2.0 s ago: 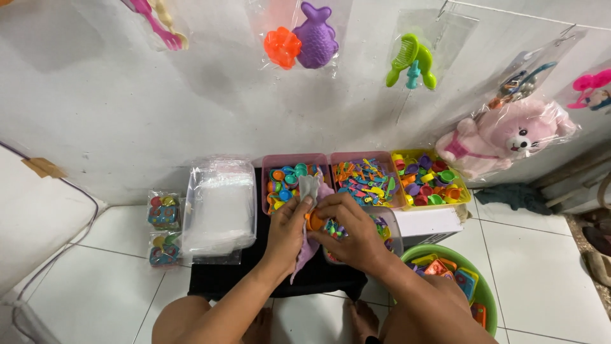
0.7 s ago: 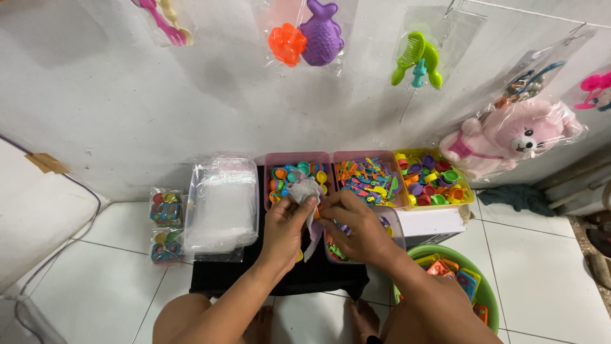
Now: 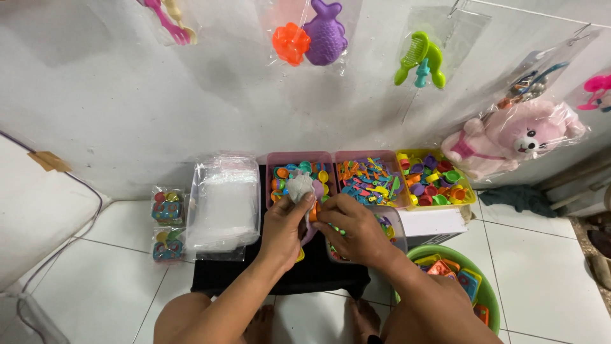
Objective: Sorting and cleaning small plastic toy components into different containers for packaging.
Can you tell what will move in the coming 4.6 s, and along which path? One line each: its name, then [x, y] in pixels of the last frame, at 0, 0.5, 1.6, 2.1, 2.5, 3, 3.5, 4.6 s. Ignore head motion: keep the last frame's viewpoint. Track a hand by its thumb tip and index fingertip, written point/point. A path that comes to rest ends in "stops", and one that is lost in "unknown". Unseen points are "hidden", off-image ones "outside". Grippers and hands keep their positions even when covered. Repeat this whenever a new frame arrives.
purple and gray cloth: [305, 199] [308, 207] [324, 213] [315, 218] [330, 230] [309, 236] [310, 248] [307, 225]
small orange toy cup: [315, 210] [312, 217] [307, 198] [315, 199] hidden hidden hidden [293, 207]
left hand: [317, 191]/[311, 196] [308, 193]/[307, 194] [300, 188]/[303, 190] [316, 196]/[317, 198] [327, 212]/[324, 204] [315, 198]/[318, 212] [305, 219]/[308, 208] [282, 176]/[294, 197]
right hand: [319, 222]/[317, 221] [317, 230]/[314, 225] [335, 211]/[337, 207] [328, 222]/[314, 211] [339, 235]/[320, 209] [325, 225]/[307, 218] [315, 253]/[301, 236] [323, 229]/[316, 223]

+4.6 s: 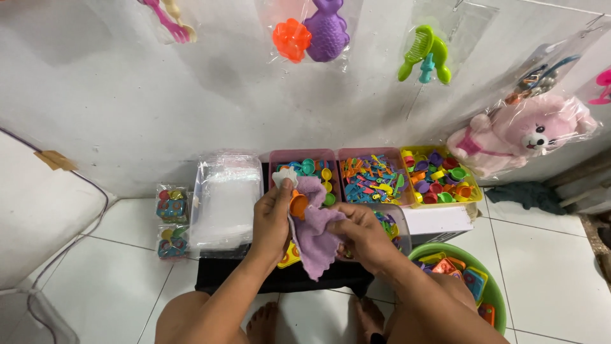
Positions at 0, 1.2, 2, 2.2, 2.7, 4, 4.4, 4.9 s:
purple and gray cloth: [313, 224] [322, 189] [273, 172] [288, 190] [273, 188] [290, 199] [303, 204] [300, 198]
small orange toy cup: [299, 205] [322, 197] [299, 223] [294, 228] hidden hidden hidden hidden
bunch of yellow toy utensils: hidden hidden hidden hidden hidden hidden [372, 155] [303, 187]
left hand: [288, 175]/[300, 196] [301, 195]/[312, 186] [220, 170]/[247, 155] [262, 175]/[268, 168] [254, 179]/[258, 171] [272, 180]/[278, 178] [285, 185]/[293, 184] [299, 184]/[294, 183]
right hand: [329, 227]/[321, 221] [331, 204]/[333, 207] [326, 209]/[329, 209] [318, 210]/[320, 210] [308, 213]/[310, 210] [390, 177]/[390, 172] [372, 160]/[376, 155] [327, 207]/[326, 171]

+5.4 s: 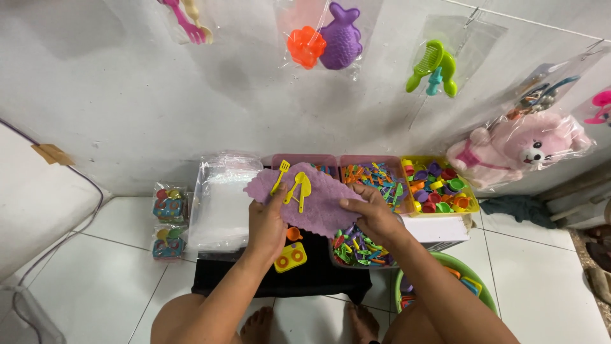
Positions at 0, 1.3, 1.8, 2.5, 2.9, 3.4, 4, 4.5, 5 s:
purple and gray cloth: [310, 199] [318, 215] [320, 217] [325, 216] [329, 215] [319, 204] [319, 206] [313, 200] [309, 200]
bunch of yellow toy utensils: [296, 186] [316, 198] [318, 203] [318, 206] [323, 216] [320, 215] [319, 206] [307, 203] [305, 196]
left hand: [286, 188]/[286, 190] [309, 205]/[313, 215] [320, 210]/[322, 215] [314, 205]/[319, 213] [328, 212]/[334, 221] [318, 214]/[330, 210] [308, 213]/[317, 204] [320, 225]/[321, 203] [313, 214]/[310, 205]
right hand: [339, 200]/[341, 201] [328, 201]/[329, 198] [331, 200]/[334, 197] [334, 199]/[339, 196] [327, 198]/[331, 195] [322, 201]/[320, 202] [328, 198]/[327, 196] [320, 212]/[315, 210] [325, 210]/[324, 208]

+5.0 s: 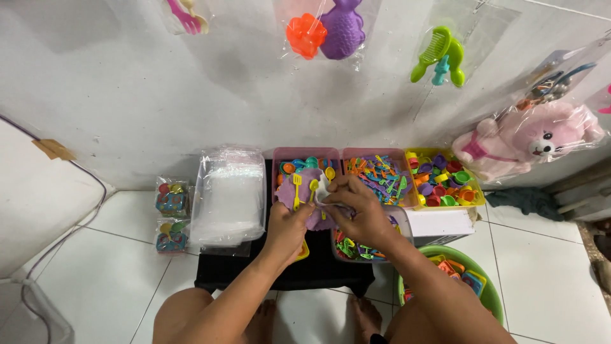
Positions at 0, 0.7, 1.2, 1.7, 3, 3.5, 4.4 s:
purple and gray cloth: [309, 196] [317, 206] [320, 206] [333, 221] [304, 200] [321, 216] [318, 215]
bunch of yellow toy utensils: [305, 192] [306, 192] [312, 196] [319, 201] [327, 192] [336, 193] [336, 209]
left hand: [313, 210]/[310, 201] [319, 201]/[314, 190] [319, 212]/[322, 204] [323, 217]/[330, 209] [326, 198]/[315, 203] [329, 209]/[323, 209] [320, 199]/[317, 200]
right hand: [326, 206]/[324, 204] [326, 202]/[325, 200] [329, 191]/[328, 189] [334, 200]/[336, 192] [333, 197]/[332, 187] [334, 198]/[334, 197] [332, 219]/[333, 216]

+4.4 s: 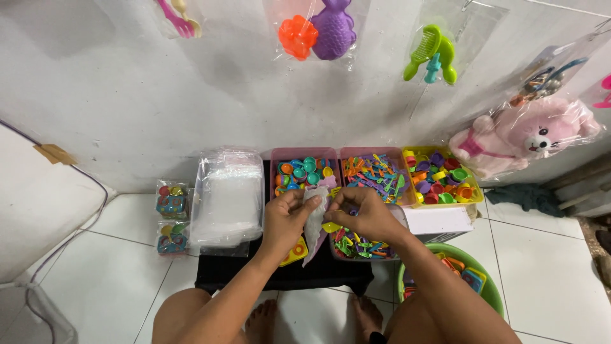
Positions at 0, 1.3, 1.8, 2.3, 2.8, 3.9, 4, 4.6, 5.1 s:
purple and gray cloth: [316, 215] [316, 214] [277, 174] [274, 188] [265, 179] [307, 196] [305, 196] [310, 203] [309, 205]
bunch of yellow toy utensils: [332, 208] [332, 187] [338, 178] [294, 235] stops
left hand: [317, 199]/[315, 199] [322, 204]/[316, 202] [254, 166]/[257, 165] [261, 183]/[260, 172] [247, 175]/[246, 167] [297, 181]/[305, 180] [292, 176]/[301, 175] [309, 188]/[310, 180] [305, 186]/[304, 184]
right hand: [329, 218]/[331, 215] [330, 202]/[330, 192] [346, 183]/[349, 176] [300, 227]/[300, 219] [318, 176]/[315, 174] [330, 180]/[322, 178] [319, 189]/[315, 185] [320, 192]/[319, 177] [311, 196]/[315, 180]

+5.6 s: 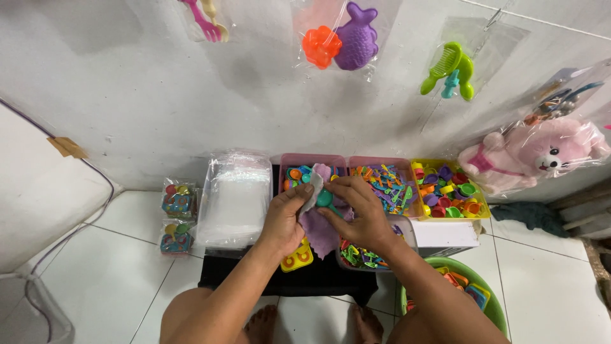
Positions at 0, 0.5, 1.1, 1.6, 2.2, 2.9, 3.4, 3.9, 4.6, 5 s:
purple and gray cloth: [317, 212] [320, 211] [306, 191] [314, 200] [318, 195] [317, 189] [315, 200] [311, 196] [323, 194] [330, 201]
small teal toy pan: [325, 199] [325, 202] [324, 197] [331, 204] [322, 193] [323, 185] [326, 200] [305, 188] [322, 191] hidden
left hand: [312, 188]/[313, 188] [327, 189]/[326, 188] [293, 175]/[305, 173] [336, 198]/[323, 214] [314, 183]/[316, 193] [320, 193]/[318, 186] [312, 203]/[316, 204] [306, 190]/[303, 179] [315, 197]/[323, 206] [315, 201]/[323, 195]
right hand: [318, 207]/[324, 186] [317, 207]/[327, 192] [319, 203]/[324, 188] [327, 199]/[318, 183] [323, 195]/[321, 198] [323, 205]/[324, 197] [323, 210]/[327, 188] [333, 201]/[330, 205] [329, 202]/[330, 195] [326, 201]/[328, 204]

